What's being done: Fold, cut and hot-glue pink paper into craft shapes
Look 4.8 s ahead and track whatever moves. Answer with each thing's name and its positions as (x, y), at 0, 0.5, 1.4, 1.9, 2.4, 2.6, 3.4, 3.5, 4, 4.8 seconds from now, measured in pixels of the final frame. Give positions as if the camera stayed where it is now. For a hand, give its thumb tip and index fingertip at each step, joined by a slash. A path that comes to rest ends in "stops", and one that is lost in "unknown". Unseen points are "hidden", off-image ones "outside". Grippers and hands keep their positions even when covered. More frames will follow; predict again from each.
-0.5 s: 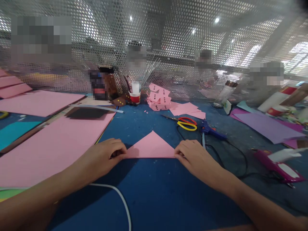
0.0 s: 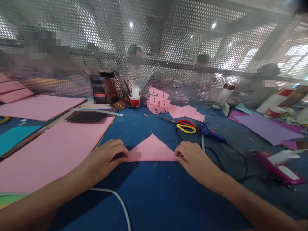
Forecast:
left hand: (127, 156)/(126, 159) (129, 169)/(140, 162) (142, 181)/(150, 163) (143, 180)/(152, 162) (143, 177)/(151, 163) (142, 176)/(151, 162) (143, 176)/(152, 161) (143, 176)/(152, 161) (142, 175)/(152, 162) (122, 181)/(124, 162)
right hand: (178, 156)/(177, 159) (178, 156)/(177, 158) (180, 155)/(177, 158) (175, 158)/(169, 157) (158, 176)/(155, 162) (164, 175)/(159, 162) (187, 169)/(181, 161) (189, 167)/(184, 161) (168, 165)/(168, 164) (168, 164)/(166, 165)

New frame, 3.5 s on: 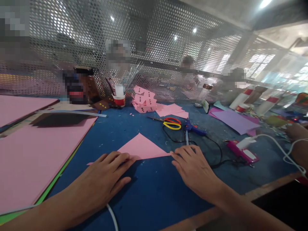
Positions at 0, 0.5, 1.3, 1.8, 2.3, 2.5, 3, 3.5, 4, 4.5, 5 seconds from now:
left hand: (130, 176)/(139, 160) (129, 175)/(139, 160) (107, 184)/(108, 165) (124, 163)/(125, 164) (125, 160)/(121, 163) (124, 161)/(120, 167) (125, 157)/(114, 164) (121, 161)/(130, 164) (128, 174)/(136, 162) (129, 176)/(134, 164) (130, 178)/(137, 162)
right hand: (175, 161)/(170, 156) (155, 162)/(155, 160) (155, 160)/(153, 162) (152, 158)/(152, 159) (154, 157)/(154, 159) (154, 156)/(155, 160) (156, 153)/(159, 155) (160, 151)/(159, 154) (161, 153)/(155, 155) (146, 169)/(141, 161) (144, 174)/(141, 163)

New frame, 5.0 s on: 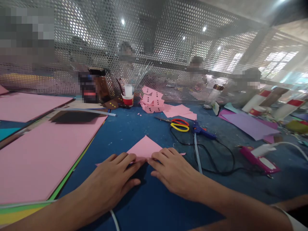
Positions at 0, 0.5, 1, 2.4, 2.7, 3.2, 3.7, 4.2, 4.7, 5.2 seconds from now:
folded pink paper triangle: (146, 149) (146, 150) (146, 150) (145, 151) (146, 152) (145, 152) (146, 151) (146, 146) (147, 143) (144, 143)
left hand: (138, 178)/(145, 162) (137, 177)/(146, 162) (137, 177)/(146, 162) (132, 180)/(135, 165) (124, 184)/(126, 166) (113, 184)/(113, 166) (119, 177)/(121, 175) (143, 166)/(145, 162) (146, 151)/(147, 155) (144, 151)/(142, 154)
right hand: (152, 175)/(149, 164) (159, 175)/(155, 163) (165, 172)/(160, 162) (161, 167)/(157, 162) (162, 168)/(157, 162) (162, 167)/(157, 163) (162, 161)/(161, 160) (163, 155)/(163, 156) (168, 150)/(166, 145) (161, 166)/(161, 163)

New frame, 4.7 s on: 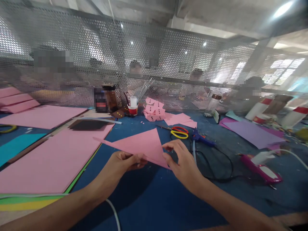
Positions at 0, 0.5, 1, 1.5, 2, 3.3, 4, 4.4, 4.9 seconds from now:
folded pink paper triangle: (147, 147) (144, 147) (144, 147) (142, 151) (145, 162) stops
left hand: (145, 154)/(147, 158) (144, 154)/(142, 157) (146, 156)/(148, 157) (146, 157)/(150, 160) (135, 174)/(140, 173) (129, 167)/(126, 169) (126, 170)/(140, 170) (127, 174)/(144, 169) (133, 179)/(144, 171)
right hand: (165, 154)/(163, 149) (158, 168)/(158, 166) (164, 165)/(157, 165) (165, 162)/(161, 165) (161, 167)/(161, 169) (163, 166)/(162, 168) (164, 167)/(162, 168) (163, 166)/(161, 169) (158, 171)/(158, 172)

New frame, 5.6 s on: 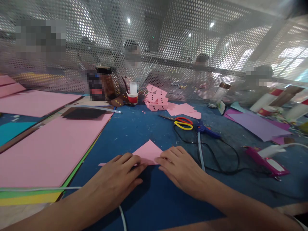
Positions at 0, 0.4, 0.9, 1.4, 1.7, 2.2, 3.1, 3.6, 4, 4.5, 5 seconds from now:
folded pink paper triangle: (150, 154) (149, 154) (150, 155) (150, 155) (149, 155) (149, 149) (155, 138) (148, 150) (149, 151) stops
blue hot glue gun: (205, 130) (205, 130) (205, 130) (205, 130) (205, 130) (205, 130) (205, 130) (204, 128) (201, 127) (202, 118) (169, 137)
left hand: (140, 177)/(147, 168) (140, 179)/(148, 167) (139, 179)/(144, 168) (122, 182)/(124, 166) (118, 185)/(121, 167) (121, 170)/(124, 165) (153, 143)/(151, 150) (145, 146)/(142, 140) (144, 148)/(141, 147) (145, 157)/(138, 157) (134, 165)/(130, 168)
right hand: (161, 168)/(156, 163) (157, 177)/(154, 168) (171, 171)/(171, 172) (172, 171)/(173, 174) (170, 166)/(172, 169) (166, 159)/(166, 160) (161, 143)/(161, 139) (209, 131)/(207, 124) (207, 132)/(206, 127) (198, 123)/(195, 122) (164, 145)/(164, 144)

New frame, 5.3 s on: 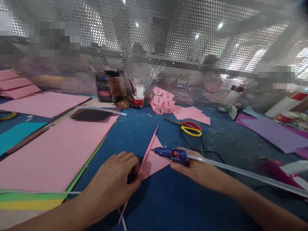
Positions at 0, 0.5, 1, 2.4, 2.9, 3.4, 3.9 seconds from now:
blue hot glue gun: (173, 155) (169, 162) (167, 165) (169, 157) (169, 150) (169, 150) (168, 156)
right hand: (173, 164)/(172, 161) (169, 172)/(170, 171) (167, 174)/(172, 175) (169, 165)/(168, 163) (168, 157)/(168, 158) (168, 157)/(170, 159) (168, 164)/(168, 165)

